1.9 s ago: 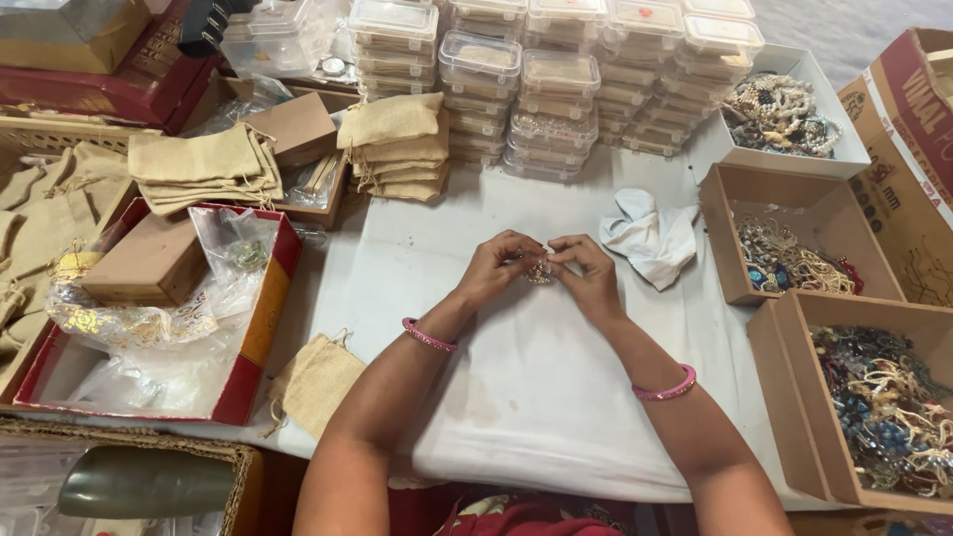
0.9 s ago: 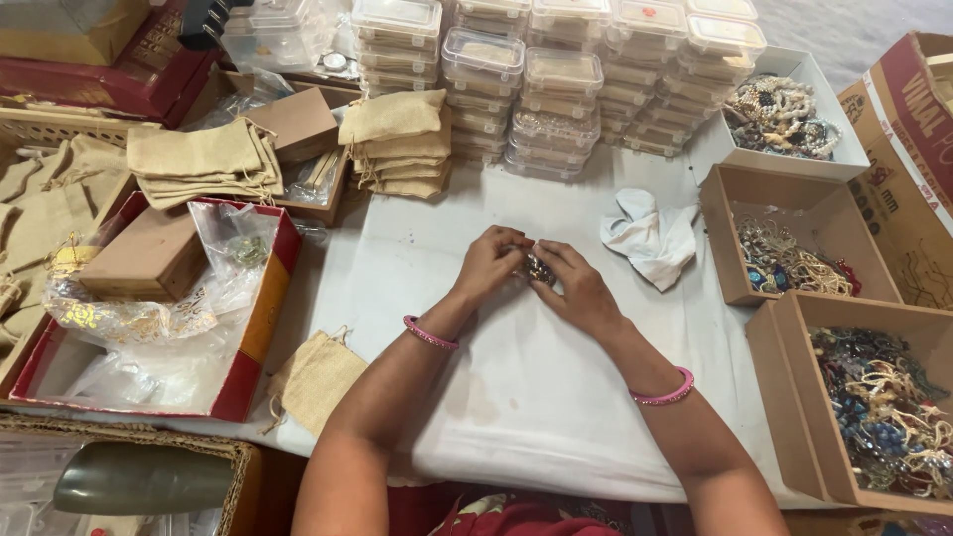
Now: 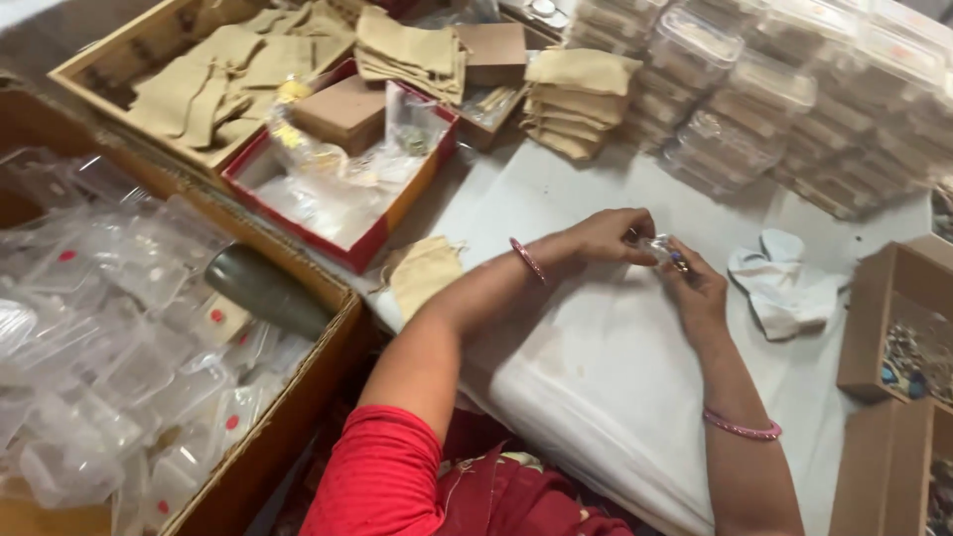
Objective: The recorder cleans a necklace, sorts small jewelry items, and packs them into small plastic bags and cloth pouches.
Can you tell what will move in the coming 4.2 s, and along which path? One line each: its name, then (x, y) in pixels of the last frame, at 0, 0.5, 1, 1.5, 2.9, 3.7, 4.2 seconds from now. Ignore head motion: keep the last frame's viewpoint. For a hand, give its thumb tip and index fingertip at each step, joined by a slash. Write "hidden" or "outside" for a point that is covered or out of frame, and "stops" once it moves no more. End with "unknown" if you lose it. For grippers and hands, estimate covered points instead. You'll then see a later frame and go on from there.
small plastic bag of beaded jewelry: (670, 255) (661, 253) (689, 253) (698, 252) (678, 270) (662, 273) hidden
beige drawstring cloth pouch: (424, 274) (438, 308) (635, 144) (631, 221) (694, 219) (682, 231) (678, 227)
left hand: (651, 262)/(645, 234) (420, 244)/(421, 248) (630, 205)/(634, 196) (628, 267)/(625, 256) (650, 262)/(655, 221) (640, 260)/(648, 224) (648, 258)/(645, 245)
right hand: (663, 267)/(668, 239) (656, 265)/(658, 238) (677, 262)/(689, 235) (688, 258)/(707, 232) (661, 272)/(692, 267) (655, 282)/(672, 262) (658, 272)/(673, 251)

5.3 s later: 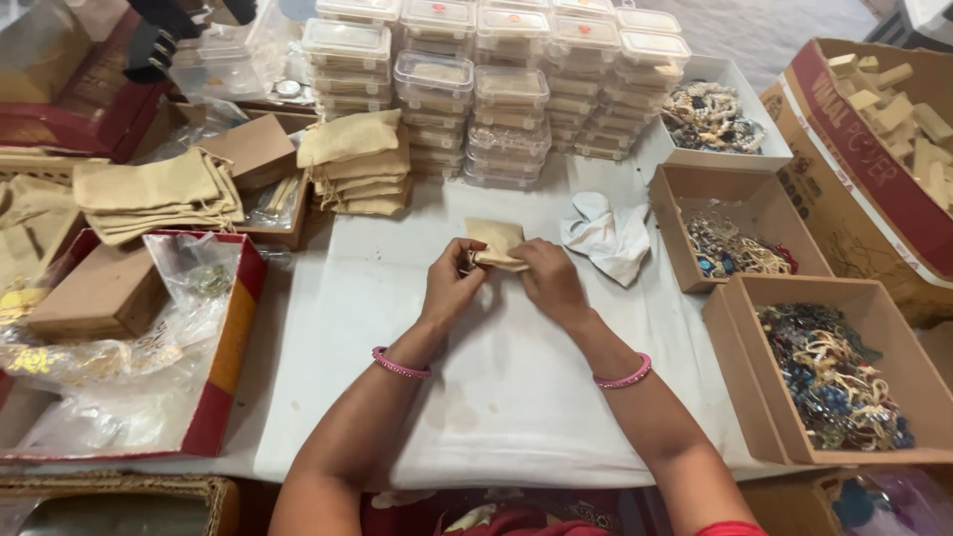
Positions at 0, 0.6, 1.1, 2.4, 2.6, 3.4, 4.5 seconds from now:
beige drawstring cloth pouch: (496, 243) (491, 267) (489, 268) (500, 282) (500, 286) (496, 288) (493, 278)
left hand: (484, 270)/(483, 249) (466, 278)/(474, 263) (481, 308)/(484, 289) (487, 278)/(470, 253) (491, 284)/(481, 270) (494, 282)/(487, 276) (491, 278)/(486, 259)
right hand: (514, 275)/(512, 249) (521, 290)/(511, 279) (525, 293)/(500, 282) (507, 280)/(513, 265) (506, 285)/(515, 273) (506, 286)/(509, 280) (500, 283)/(495, 262)

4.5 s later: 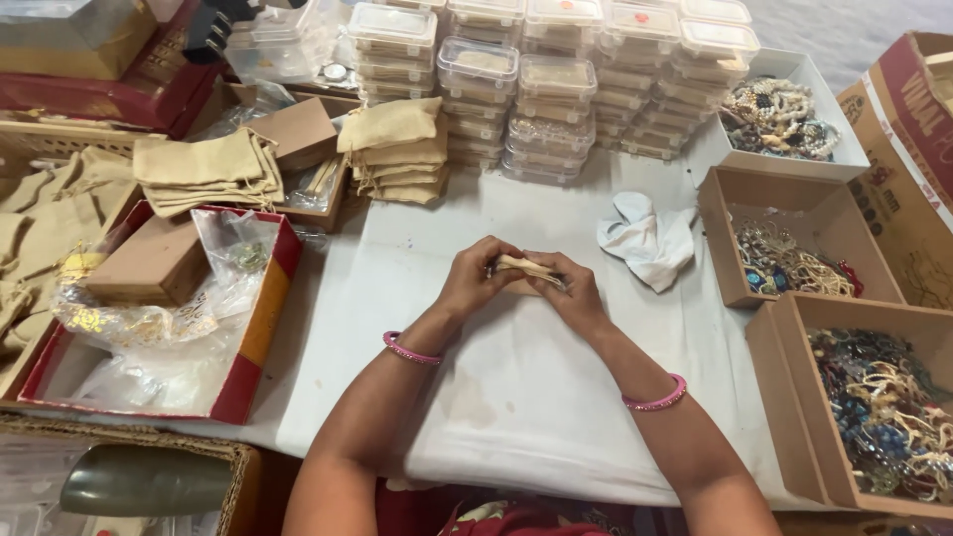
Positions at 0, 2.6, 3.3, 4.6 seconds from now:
beige drawstring cloth pouch: (524, 274) hidden (682, 307) (682, 307)
white wiping cloth: (648, 240) hidden (575, 243) (584, 216)
clear plastic hinged box: hidden outside (534, 245) (552, 244)
left hand: (523, 274)/(519, 255) outside (526, 256)/(501, 198) (568, 256)/(562, 222)

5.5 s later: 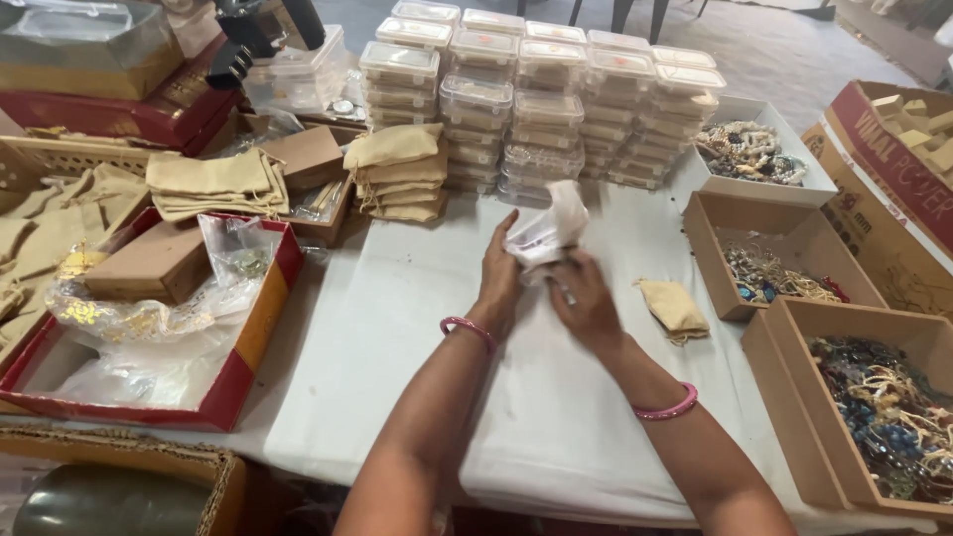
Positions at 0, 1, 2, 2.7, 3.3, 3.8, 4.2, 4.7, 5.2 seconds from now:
white wiping cloth: (554, 231) (587, 248) (574, 269) (568, 234) (541, 236) (562, 239) (565, 228) (574, 236) (563, 235)
clear plastic hinged box: (536, 241) (553, 231) (541, 229) (523, 223) (536, 247) (535, 237) (551, 259) (555, 264) (544, 262)
left hand: (528, 253)/(527, 216) (546, 255)/(556, 241) (529, 247)/(546, 237) (516, 240)/(525, 233) (552, 258)/(531, 228) (526, 238)/(542, 226) (561, 299)/(563, 272) (555, 302)/(557, 285) (555, 295)/(558, 267)
right hand: (557, 279)/(553, 260) (555, 271)/(565, 247) (538, 299)/(535, 281) (570, 265)/(576, 250) (542, 289)/(558, 243) (543, 280)/(554, 234) (567, 272)/(560, 238) (575, 269)/(560, 248) (560, 281)/(539, 261)

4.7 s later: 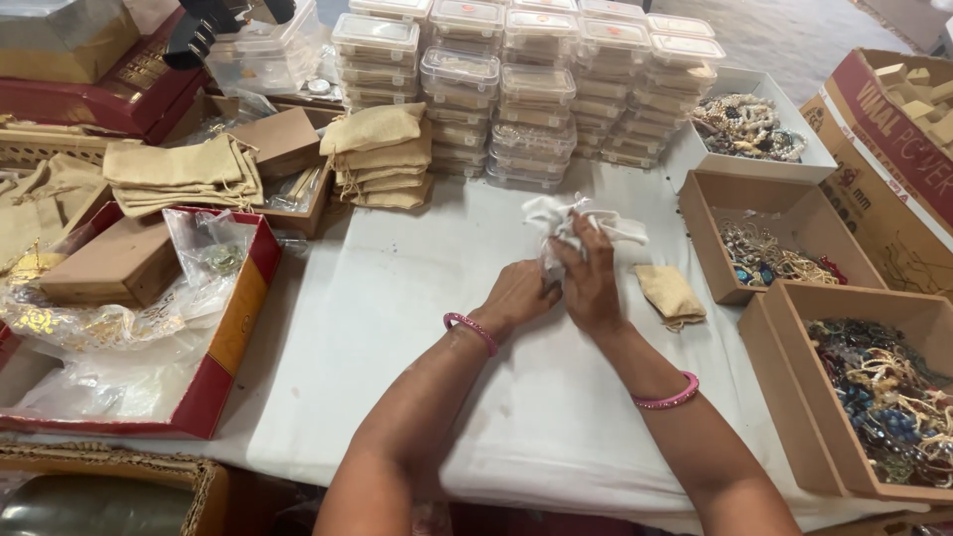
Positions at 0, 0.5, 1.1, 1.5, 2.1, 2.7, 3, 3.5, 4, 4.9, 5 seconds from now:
white wiping cloth: (575, 222) (563, 221) (577, 221) (574, 221) (577, 216) (555, 241) (573, 234) (579, 228) (562, 216) (548, 224) (564, 230)
clear plastic hinged box: (554, 250) (542, 248) (554, 246) (551, 236) (558, 249) (543, 220) (545, 226) (540, 220) (535, 216) (528, 216) (543, 226)
left hand: (554, 290)/(556, 272) (553, 283)/(556, 253) (555, 284)/(561, 238) (549, 280)/(560, 212) (555, 292)/(562, 266) (555, 282)/(552, 209) (540, 280)/(552, 206) (553, 272)/(556, 215) (560, 257)/(543, 205) (530, 233)/(540, 213) (537, 239)/(543, 215)
right hand: (576, 257)/(560, 235) (560, 270)/(539, 249) (584, 255)/(570, 229) (585, 260)/(575, 233) (578, 255)/(570, 236) (552, 276)/(537, 265) (576, 263)/(561, 252) (583, 251)/(576, 221) (566, 251)/(565, 209) (533, 265)/(540, 230) (535, 265)/(546, 229)

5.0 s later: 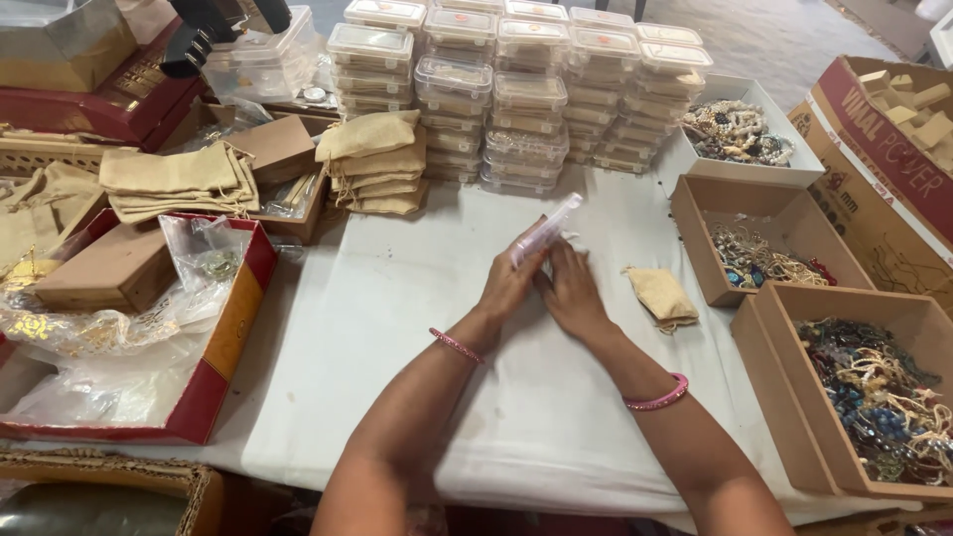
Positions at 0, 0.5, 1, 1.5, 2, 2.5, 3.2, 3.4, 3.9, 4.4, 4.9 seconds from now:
white wiping cloth: (564, 238) (584, 238) (568, 227) (568, 234) (567, 226) (556, 246) (555, 243) (561, 252) (585, 238) (569, 234) (552, 225)
clear plastic hinged box: (543, 234) (542, 251) (546, 268) (547, 275) (538, 274) (552, 244) (533, 230) (562, 241) (510, 211) (517, 231) (522, 226)
left hand: (538, 247)/(544, 223) (538, 243)/(543, 222) (522, 238)/(552, 215) (530, 241)/(555, 219) (511, 227)/(543, 217) (552, 254)/(552, 214) (521, 234)/(535, 226) (550, 255)/(557, 239) (507, 224)/(507, 206) (535, 248)/(481, 215) (500, 229)/(534, 211)
right hand: (536, 272)/(547, 237) (569, 253)/(587, 232) (557, 261)/(559, 229) (560, 262)/(558, 239) (556, 262)/(542, 245) (554, 261)/(553, 240) (536, 276)/(535, 256) (551, 263)/(558, 249) (597, 240)/(597, 232) (560, 256)/(575, 233) (534, 269)/(558, 219)

